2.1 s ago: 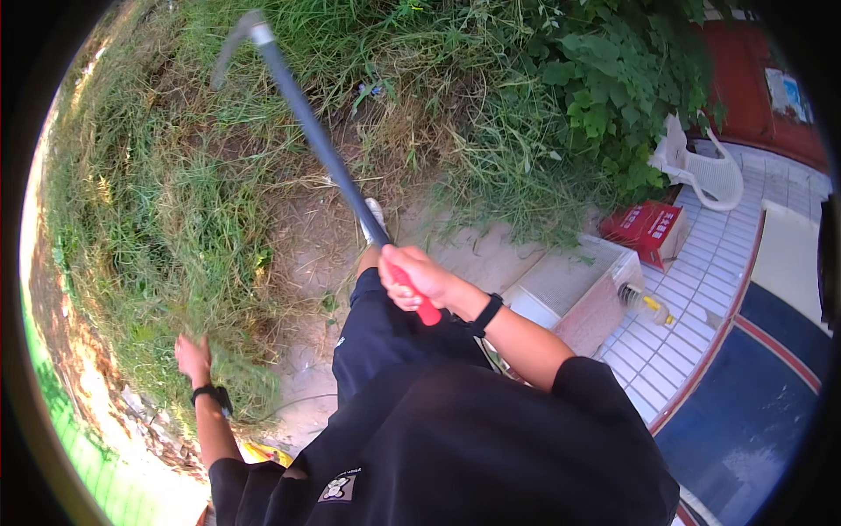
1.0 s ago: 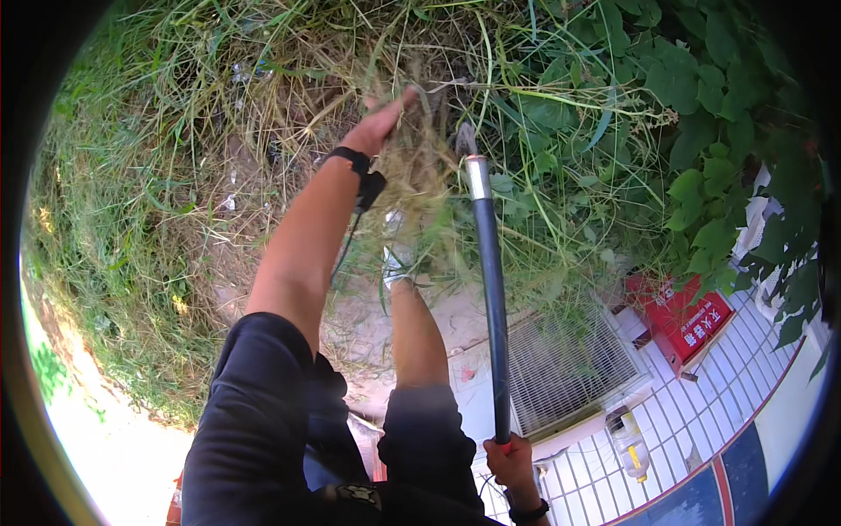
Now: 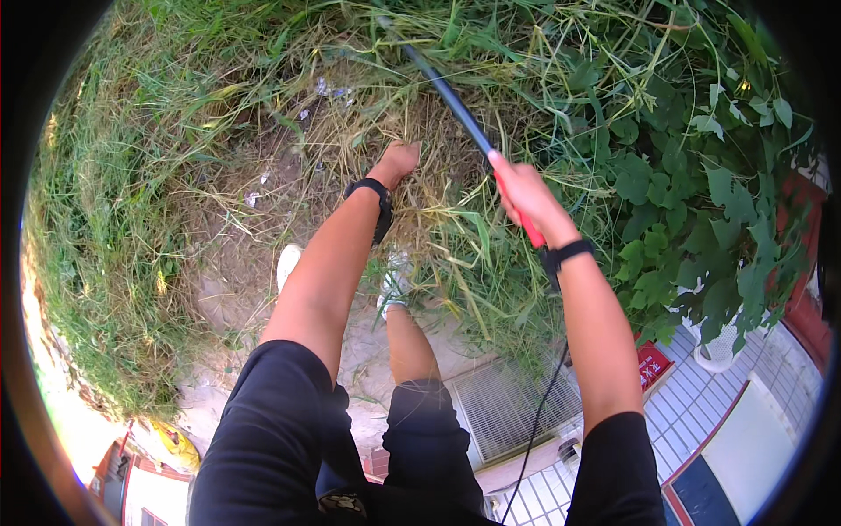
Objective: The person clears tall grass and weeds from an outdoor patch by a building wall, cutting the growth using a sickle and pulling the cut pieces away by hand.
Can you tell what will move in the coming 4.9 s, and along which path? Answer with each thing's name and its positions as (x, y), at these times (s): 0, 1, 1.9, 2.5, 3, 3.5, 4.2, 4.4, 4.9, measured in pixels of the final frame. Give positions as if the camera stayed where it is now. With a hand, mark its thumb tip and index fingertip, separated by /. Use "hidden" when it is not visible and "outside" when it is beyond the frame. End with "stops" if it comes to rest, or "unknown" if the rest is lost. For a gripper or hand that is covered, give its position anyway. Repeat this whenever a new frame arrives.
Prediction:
long-handled sickle with red grip: (465, 118) (468, 223) (490, 248) (507, 338) (528, 290) (511, 410) (501, 360) (461, 376) (436, 379)
bunch of dry grass stalks: (418, 155) (372, 160) (369, 164) (343, 241) hidden hidden hidden hidden hidden
bunch of long green grass: (513, 270) (513, 270) (513, 270) (513, 270) (513, 270) (513, 270) (513, 270) (513, 270) (496, 299)
left hand: (415, 153)/(410, 154) (370, 162)/(357, 158) (350, 165)/(345, 163) (273, 266)/(274, 256) unknown
right hand: (492, 160)/(505, 196) (486, 290)/(484, 323) (506, 356)/(502, 387) (526, 435)/(525, 458) (524, 405)/(505, 431) (473, 481)/(457, 494) (485, 388)/(470, 400) (455, 409)/(442, 422) (428, 432)/(424, 447)

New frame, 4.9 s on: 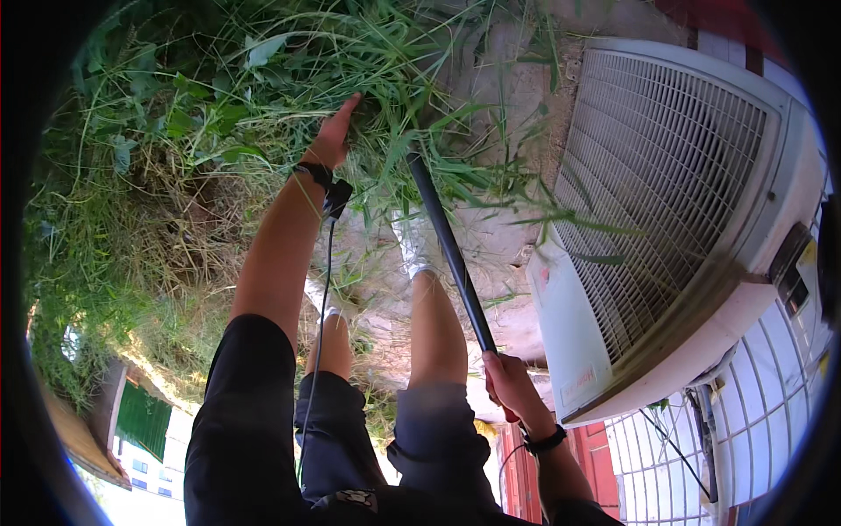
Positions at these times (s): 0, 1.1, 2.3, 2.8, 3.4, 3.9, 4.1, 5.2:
long-handled sickle with red grip: (455, 263) (478, 247) (352, 449) (266, 522) (63, 401) hidden hidden (138, 55)
bunch of long green grass: (381, 99) (361, 117) (164, 308) (164, 360) (167, 353) (169, 301) (181, 300) (161, 294)
left hand: (352, 93)/(363, 101) (356, 132)/(353, 131) (192, 335)/(190, 322) (195, 382)/(190, 368) (195, 381)/(193, 373) (198, 369)/(194, 363) (205, 374)/(200, 368) (144, 331)/(133, 307)
right hand: (485, 354)/(490, 381) (477, 375)/(479, 394) (402, 487)/(412, 492) outside (104, 460)/(141, 474) (738, 442)/(697, 457) unknown

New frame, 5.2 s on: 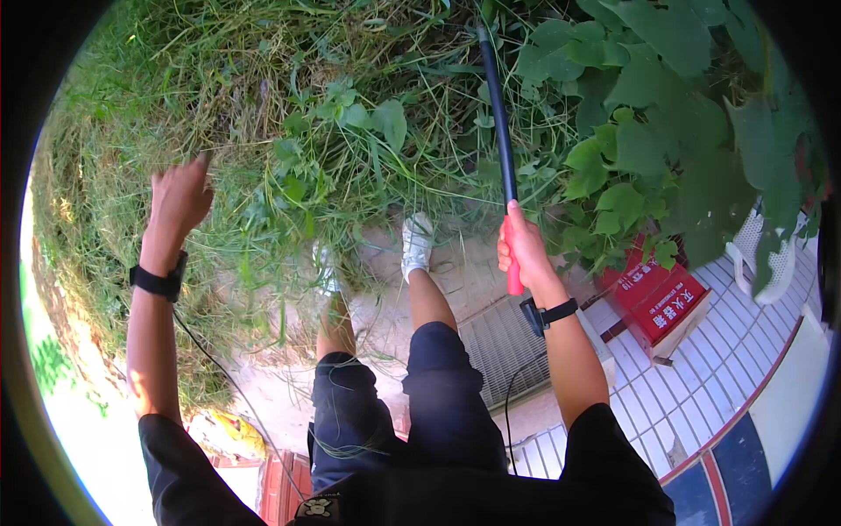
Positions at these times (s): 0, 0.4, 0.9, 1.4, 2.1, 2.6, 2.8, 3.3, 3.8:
long-handled sickle with red grip: (505, 142) (505, 152) (513, 154) (534, 143) (490, 195) (469, 278) (471, 302) (426, 399) (444, 411)
bunch of broad-leaved weeds: (361, 118) (361, 118) (413, 126) (397, 99) (361, 112) (375, 116) (407, 164) (431, 249) (289, 260)
left hand: (205, 189)/(213, 154) (456, 128)/(434, 75) (438, 122)/(417, 98) (422, 113)/(420, 103) (367, 114)/(364, 102) (340, 128)/(347, 98) (394, 166)/(396, 110) (401, 274)/(421, 242) (263, 323)/(258, 313)
right hand: (514, 203)/(506, 236) (517, 215)/(508, 246) (521, 225)/(512, 254) (555, 210)/(550, 243) (502, 254)/(497, 287) (444, 394)/(433, 413) (431, 428)/(417, 446) (413, 484)/(408, 498) (413, 479)/(401, 491)

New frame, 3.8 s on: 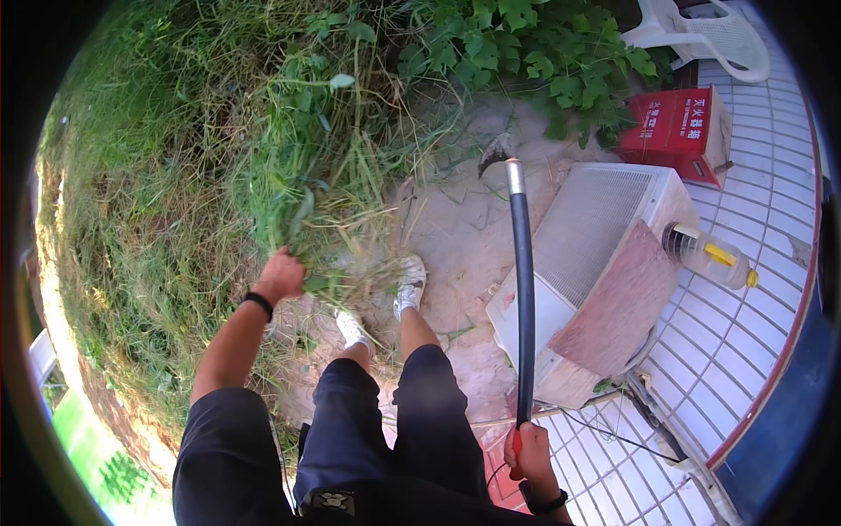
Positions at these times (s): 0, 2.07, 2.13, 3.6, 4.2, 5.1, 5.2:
long-handled sickle with red grip: (524, 302) (470, 168) (464, 160) (411, 10) outside outside outside
long branching weed stem: hidden hidden hidden (237, 48) (217, 108) (341, 22) (341, 22)
left hand: (295, 291)/(289, 283) (323, 74)/(299, 42) (315, 75)/(289, 46) (184, 198)/(183, 207) (144, 341)/(144, 343) (164, 475)/(168, 479) (133, 430)/(137, 434)
right hand: (521, 423)/(512, 450) (510, 271)/(515, 289) (498, 269)/(503, 287) (493, 92)/(506, 130) outside/(498, 15) outside outside

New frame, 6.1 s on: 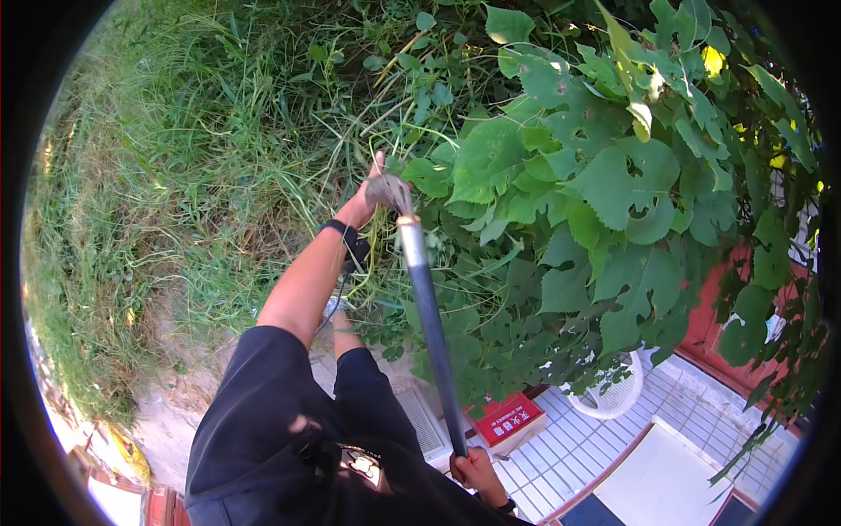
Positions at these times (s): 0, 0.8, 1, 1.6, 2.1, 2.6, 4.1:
long-handled sickle with red grip: (432, 329) (491, 145) (464, 88) (465, 159) (445, 118) (431, 248) (365, 377)
long branching weed stem: (374, 178) (350, 126) (348, 116) (324, 114) (354, 122) (306, 195) hidden
left hand: (373, 154)/(399, 167) (313, 141)/(307, 151) (315, 142)/(310, 153) (293, 147)/(295, 152) (312, 148)/(311, 151) (252, 232)/(247, 233) unknown
right hand: (452, 458)/(456, 471) (483, 224)/(462, 258) (464, 135)/(453, 169) (466, 222)/(449, 251) (451, 163)/(450, 197) (436, 337)/(429, 360) (388, 443)/(380, 459)

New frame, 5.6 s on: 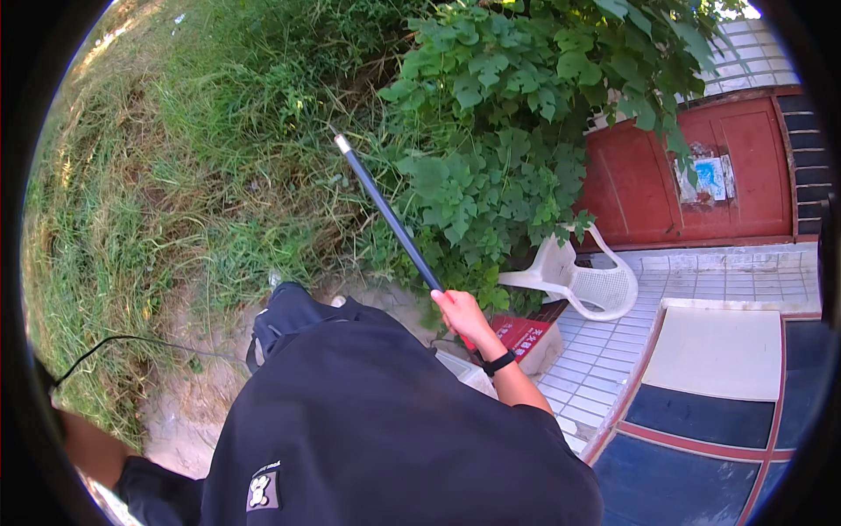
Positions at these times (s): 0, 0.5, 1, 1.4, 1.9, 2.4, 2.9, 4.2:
long-handled sickle with red grip: (401, 234) (408, 265) (397, 265) (391, 264) (385, 274) (410, 284) (402, 305) (360, 193)
right hand: (433, 293)/(442, 313) (447, 313)/(459, 329) (437, 311)/(447, 326) (437, 312)/(452, 327) (410, 342)/(420, 348) (391, 361)/(394, 362) (394, 372)/(396, 373) (366, 216)/(368, 232)

